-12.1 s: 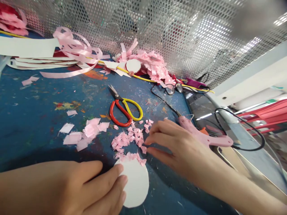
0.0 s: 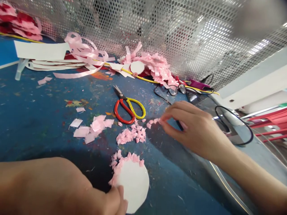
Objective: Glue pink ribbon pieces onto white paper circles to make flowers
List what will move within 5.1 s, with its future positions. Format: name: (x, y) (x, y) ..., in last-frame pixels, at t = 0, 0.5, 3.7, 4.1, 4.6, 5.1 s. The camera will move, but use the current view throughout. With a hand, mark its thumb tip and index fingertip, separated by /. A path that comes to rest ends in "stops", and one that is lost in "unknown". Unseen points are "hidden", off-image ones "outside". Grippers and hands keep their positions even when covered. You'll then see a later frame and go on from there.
right hand: (162, 121)/(162, 124) (155, 168)/(153, 178) (152, 173)/(150, 182) (154, 169)/(154, 182) (155, 165)/(149, 172) (162, 174)/(158, 185)

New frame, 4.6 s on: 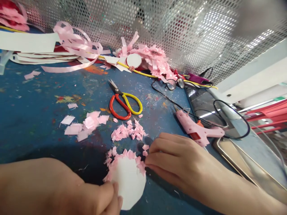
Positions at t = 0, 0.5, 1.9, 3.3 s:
left hand: (101, 195)/(114, 198) (99, 197)/(112, 197) (97, 193)/(109, 195) (97, 200)/(113, 207)
right hand: (151, 161)/(145, 168) (157, 171)/(154, 182) (159, 172)/(153, 188) (158, 184)/(158, 201)

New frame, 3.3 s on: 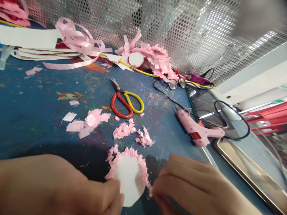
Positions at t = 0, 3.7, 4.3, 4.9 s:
white paper circle with pink ribbon trim: (128, 179) (146, 188) stops
pink hot glue gun: (196, 130) (217, 149) (206, 144) (206, 144)
left hand: (98, 197)/(114, 204) outside/(140, 200) (125, 213)/(141, 199) (125, 214)/(141, 196)
right hand: (160, 182)/(160, 199) (220, 151)/(209, 146) (159, 166)/(164, 179) (150, 169)/(157, 174)

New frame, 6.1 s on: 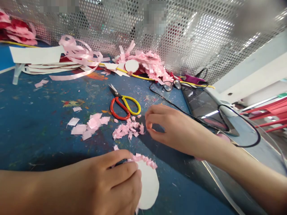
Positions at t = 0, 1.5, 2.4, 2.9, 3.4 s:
small pink ribbon piece: hidden hidden hidden (132, 119) (169, 113)
left hand: (130, 209)/(142, 194) (129, 211)/(143, 203) (123, 204)/(134, 202) (120, 204)/(132, 205) (125, 208)/(141, 201)
right hand: (150, 126)/(149, 130) (158, 170)/(162, 182) (160, 133)/(161, 138) (136, 117)/(135, 120) (176, 113)/(173, 117)

